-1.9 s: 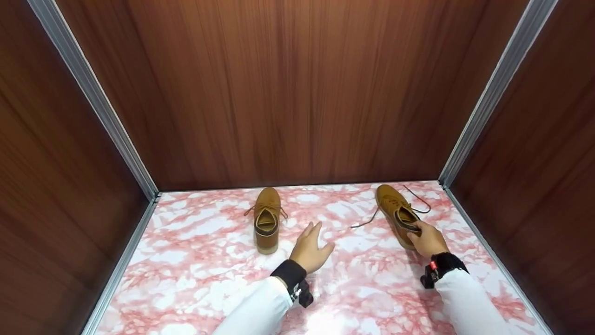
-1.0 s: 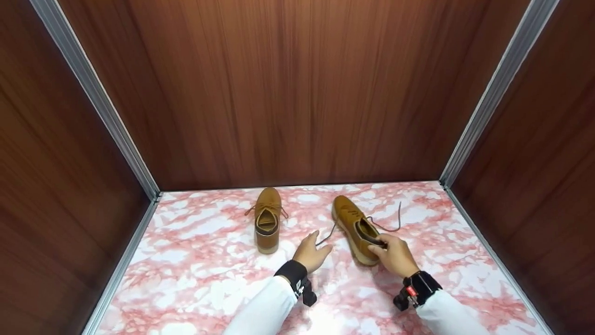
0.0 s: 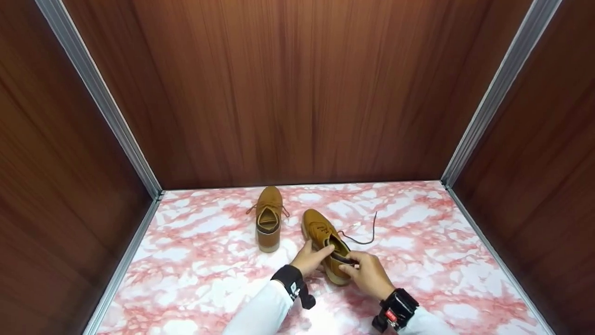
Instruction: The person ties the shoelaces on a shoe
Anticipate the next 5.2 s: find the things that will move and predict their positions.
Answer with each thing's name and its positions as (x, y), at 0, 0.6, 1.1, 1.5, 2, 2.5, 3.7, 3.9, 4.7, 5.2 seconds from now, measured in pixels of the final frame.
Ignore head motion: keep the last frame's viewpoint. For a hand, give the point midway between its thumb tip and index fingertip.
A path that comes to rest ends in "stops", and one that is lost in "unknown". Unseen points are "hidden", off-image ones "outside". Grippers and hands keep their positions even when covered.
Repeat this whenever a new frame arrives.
tan lace-up shoe: (325, 245) (317, 258) (313, 267) stops
left hand: (330, 239) (319, 255) (313, 264) (312, 265) (310, 265) (310, 245) (319, 250) (320, 250) (312, 228) (326, 232)
right hand: (345, 264) (328, 285) (325, 296) (335, 272) (337, 263) (334, 255) (329, 231) (335, 226) (356, 210) (355, 210)

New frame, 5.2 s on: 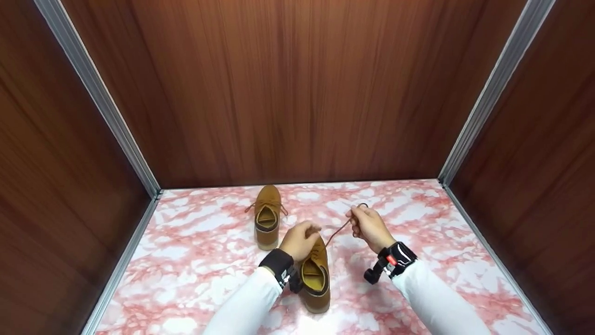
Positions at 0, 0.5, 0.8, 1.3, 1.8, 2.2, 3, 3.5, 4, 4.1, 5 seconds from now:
right hand: (353, 208) (348, 210) (343, 213) (334, 206) (321, 203) (332, 208) (337, 248) (337, 256) (339, 254) (341, 253) (342, 242)

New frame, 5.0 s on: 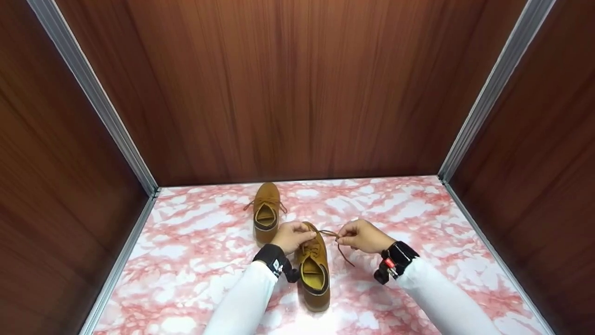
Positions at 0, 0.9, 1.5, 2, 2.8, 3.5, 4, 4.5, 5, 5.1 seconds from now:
right hand: (342, 240) (327, 229) (323, 225) (322, 232) (328, 239) (333, 234) (324, 243) (334, 235) (345, 221) (343, 217)

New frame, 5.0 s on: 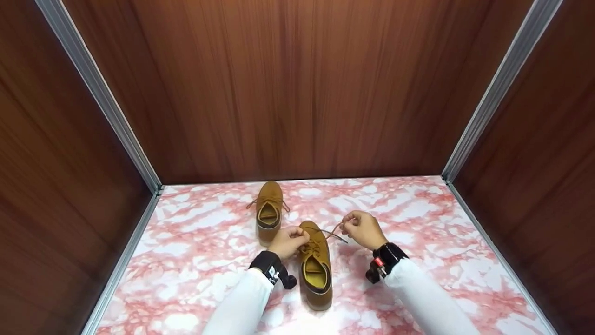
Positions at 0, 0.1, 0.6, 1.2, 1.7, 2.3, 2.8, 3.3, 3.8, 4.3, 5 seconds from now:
left hand: (314, 236) (315, 235) (315, 231) (313, 220) (308, 210) (304, 208) (303, 215) (302, 222) (296, 228) (291, 236) (294, 239)
right hand: (348, 220) (346, 216) (348, 207) (334, 210) (339, 208) (334, 211) (336, 211) (340, 212) (344, 213) (347, 218) (347, 220)

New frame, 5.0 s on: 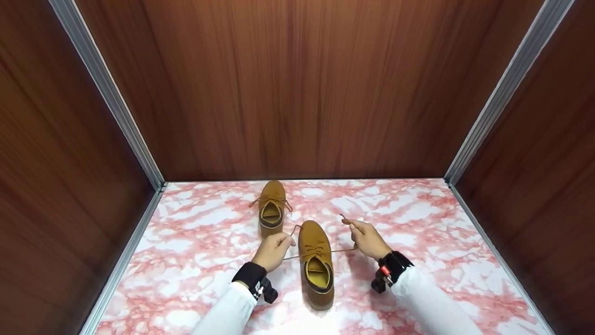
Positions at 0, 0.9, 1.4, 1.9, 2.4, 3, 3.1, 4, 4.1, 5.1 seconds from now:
left hand: (297, 238) (298, 238) (288, 253) (293, 263) (294, 263) (294, 262) (294, 262) (294, 257) (294, 257) (291, 264)
right hand: (350, 220) (351, 231) (351, 231) (351, 227) (342, 214) (306, 218) (309, 219) (309, 255) stops

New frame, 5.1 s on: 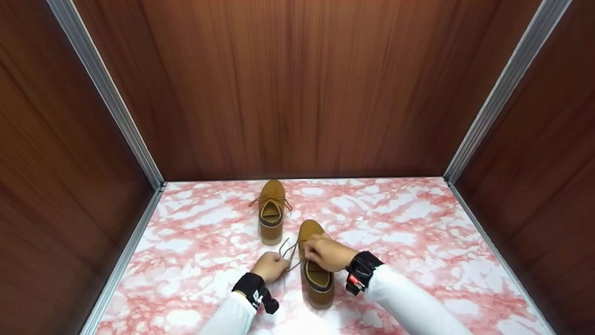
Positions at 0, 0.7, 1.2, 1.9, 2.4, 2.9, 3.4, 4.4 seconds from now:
left hand: (291, 263) (293, 254) (293, 261) (292, 250) (293, 248) (293, 243) (313, 254) (308, 247)
right hand: (312, 254) (311, 253) (313, 250) (318, 243) (321, 237) (322, 236) (322, 235) (326, 234)

